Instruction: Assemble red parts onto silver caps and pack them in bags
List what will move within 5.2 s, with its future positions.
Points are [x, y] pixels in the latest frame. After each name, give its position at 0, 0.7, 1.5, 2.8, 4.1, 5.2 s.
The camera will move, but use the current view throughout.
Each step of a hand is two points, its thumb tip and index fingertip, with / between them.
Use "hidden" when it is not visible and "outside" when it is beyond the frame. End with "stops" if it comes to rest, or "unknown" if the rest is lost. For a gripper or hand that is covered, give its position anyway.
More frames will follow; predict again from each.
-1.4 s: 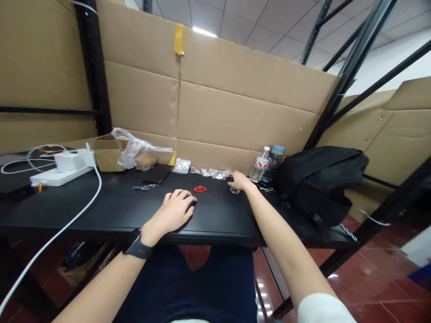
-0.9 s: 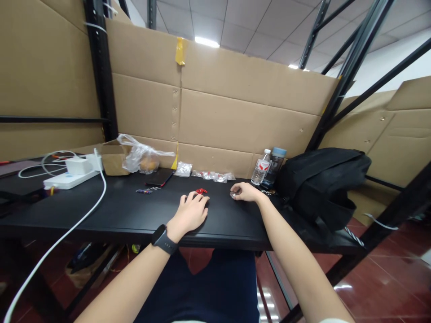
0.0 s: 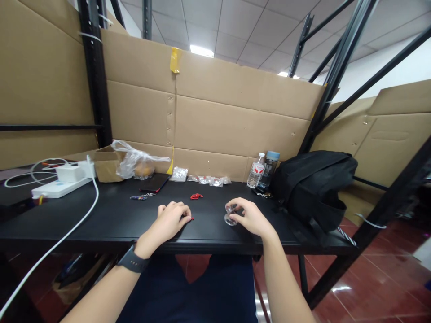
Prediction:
silver cap: [231, 208] [201, 209] [201, 210] [198, 223] stops
silver cap: [230, 220] [230, 220] [230, 220] [230, 220] [232, 220] [231, 203]
small red part: [192, 219] [198, 209] [199, 211] [199, 218] stops
left hand: [189, 216]/[188, 220] [198, 211]/[199, 213] [197, 211]/[200, 211] [195, 210]/[198, 207] [188, 200]/[191, 200] [197, 192]/[199, 195]
right hand: [233, 217]/[228, 209] [200, 220]/[203, 205] [205, 214]/[204, 216] [207, 221]/[205, 220] [230, 226]/[225, 216] [227, 211]/[226, 200]

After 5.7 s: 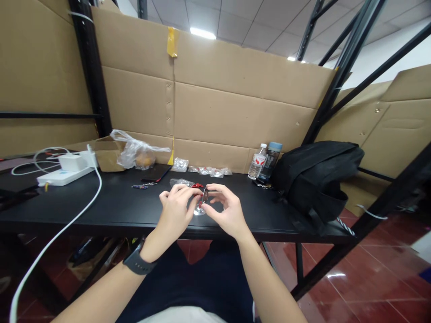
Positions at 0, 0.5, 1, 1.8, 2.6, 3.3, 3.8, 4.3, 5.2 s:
silver cap: [199, 211] [199, 211] [199, 211] [202, 214] [203, 203] [202, 207] [203, 203] [204, 204] [199, 197]
silver cap: [205, 195] [203, 198] [203, 198] [212, 207] [206, 203] [208, 245] [213, 290] [213, 279] [202, 199]
small red part: [202, 196] [201, 197] [205, 198] [214, 206] [208, 202] [211, 241] [212, 292] [210, 253] [208, 200]
left hand: [198, 196]/[201, 196] [198, 197]/[202, 197] [199, 199]/[201, 197] [201, 209]/[199, 211] [201, 201]/[202, 203] [200, 201]/[200, 204] [199, 202]/[199, 206] [198, 202]/[199, 207] [200, 196]/[200, 197]
right hand: [204, 207]/[207, 190] [203, 210]/[207, 192] [205, 204]/[207, 201] [218, 200]/[219, 207] [210, 196]/[208, 199] [205, 197]/[203, 192] [216, 245]/[208, 242] [218, 302]/[207, 279] [198, 209]/[203, 189]

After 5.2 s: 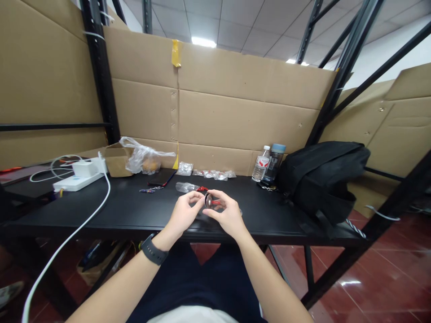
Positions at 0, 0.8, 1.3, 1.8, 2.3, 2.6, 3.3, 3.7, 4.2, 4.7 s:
silver cap: [205, 200] [219, 201] [225, 212] [222, 212] [216, 213] hidden hidden hidden hidden hidden
silver cap: [209, 201] [222, 202] [228, 213] [225, 212] [220, 212] hidden hidden hidden hidden hidden
small red part: [215, 203] [226, 201] hidden hidden hidden hidden hidden hidden hidden hidden
small clear plastic bag: [186, 188] [194, 191] [208, 204] [206, 205] [206, 212] [208, 216] [210, 206] [209, 209] [208, 206] [212, 216]
left hand: [206, 199]/[206, 200] [190, 204]/[192, 201] [206, 231]/[216, 223] [198, 235]/[215, 227] [198, 238]/[215, 233] [199, 234]/[213, 237] [204, 209]/[202, 209] [203, 209]/[206, 210] [200, 206]/[203, 206] [193, 214]/[199, 205]
right hand: [204, 211]/[209, 192] [216, 211]/[216, 193] [217, 219]/[218, 214] [213, 222]/[217, 215] [215, 220]/[215, 212] [212, 211]/[218, 205] [218, 209]/[218, 211] [218, 211]/[210, 211] [215, 208]/[211, 201] [218, 213]/[214, 205]

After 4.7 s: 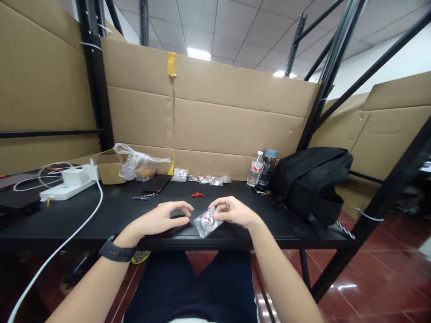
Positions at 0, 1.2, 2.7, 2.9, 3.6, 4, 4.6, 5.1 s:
silver cap: hidden [221, 214] [206, 205] [207, 205] [200, 215] [178, 209] [170, 208] [170, 208]
small red part: hidden hidden [202, 205] [204, 205] [204, 214] [190, 209] [172, 202] [172, 202]
small red part: hidden hidden hidden hidden [204, 204] [204, 204] [203, 210] [201, 216]
small clear plastic bag: [207, 222] [217, 186] stops
left hand: [188, 220]/[193, 212] [198, 198]/[202, 197] [201, 206]/[204, 208] [202, 206]/[203, 208] [203, 217]/[205, 213] [179, 203]/[180, 203] [203, 216]/[206, 208] [201, 217]/[200, 218]
right hand: [213, 218]/[209, 211] [218, 222]/[213, 211] [204, 217]/[207, 208] [210, 209]/[207, 209] [210, 210]/[210, 212] [215, 220]/[212, 211] [220, 218]/[217, 211] [222, 216]/[221, 208]

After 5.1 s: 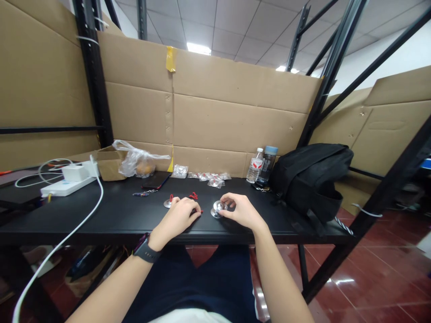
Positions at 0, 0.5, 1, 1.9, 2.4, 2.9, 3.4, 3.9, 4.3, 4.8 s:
silver cap: [168, 204] [168, 204] [168, 204] [168, 204] [168, 204] [168, 204] [168, 204] [172, 204] [182, 204] [204, 202]
silver cap: [218, 206] [210, 203] [204, 202] [208, 207] [209, 208] [230, 204] [233, 205] [233, 207] [224, 202] [206, 202]
small red part: [171, 198] [171, 198] [171, 198] [171, 198] [171, 198] [171, 198] [171, 198] [176, 201] [179, 203] [195, 201]
small red part: [201, 212] [203, 203] [200, 202] [207, 207] [213, 206] [226, 205] [236, 205] [228, 204] [221, 203] [209, 201]
left hand: [200, 213]/[199, 214] [204, 203]/[205, 204] [204, 203]/[204, 203] [206, 204]/[207, 204] [210, 215]/[211, 205] [197, 212]/[198, 204] [200, 214]/[201, 206] [169, 202]/[171, 206] [179, 201]/[179, 205] [201, 203]/[202, 204]
right hand: [221, 212]/[220, 204] [213, 212]/[216, 201] [204, 212]/[208, 203] [211, 208]/[211, 211] [217, 203]/[217, 205] [235, 199]/[235, 202] [233, 208]/[229, 205] [239, 208]/[235, 209] [228, 200]/[227, 203] [209, 200]/[208, 202]

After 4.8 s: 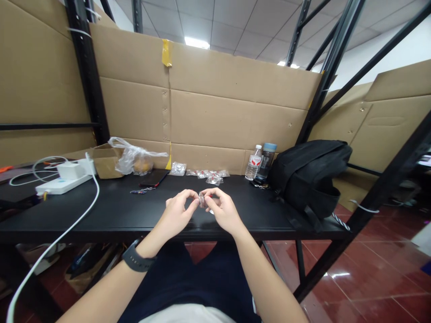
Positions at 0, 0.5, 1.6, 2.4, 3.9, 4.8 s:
silver cap: [201, 199] [218, 194] [235, 187] [215, 216] hidden hidden
silver cap: [203, 199] [217, 194] [235, 187] [218, 216] hidden hidden
small red part: [192, 198] [212, 195] [230, 186] hidden hidden hidden
small red part: [206, 198] hidden hidden [220, 216] hidden hidden
small clear plastic bag: [178, 168] [178, 168] [175, 178] [195, 209] [198, 217] [196, 201]
left hand: [198, 200]/[199, 201] [196, 194]/[193, 193] [172, 180]/[170, 185] [193, 238]/[204, 228] [188, 234]/[200, 235] [187, 202]/[185, 190]
right hand: [207, 197]/[205, 199] [218, 192]/[214, 186] [230, 191]/[233, 180] [215, 229]/[210, 212] [202, 214]/[201, 205] [208, 208]/[206, 204]

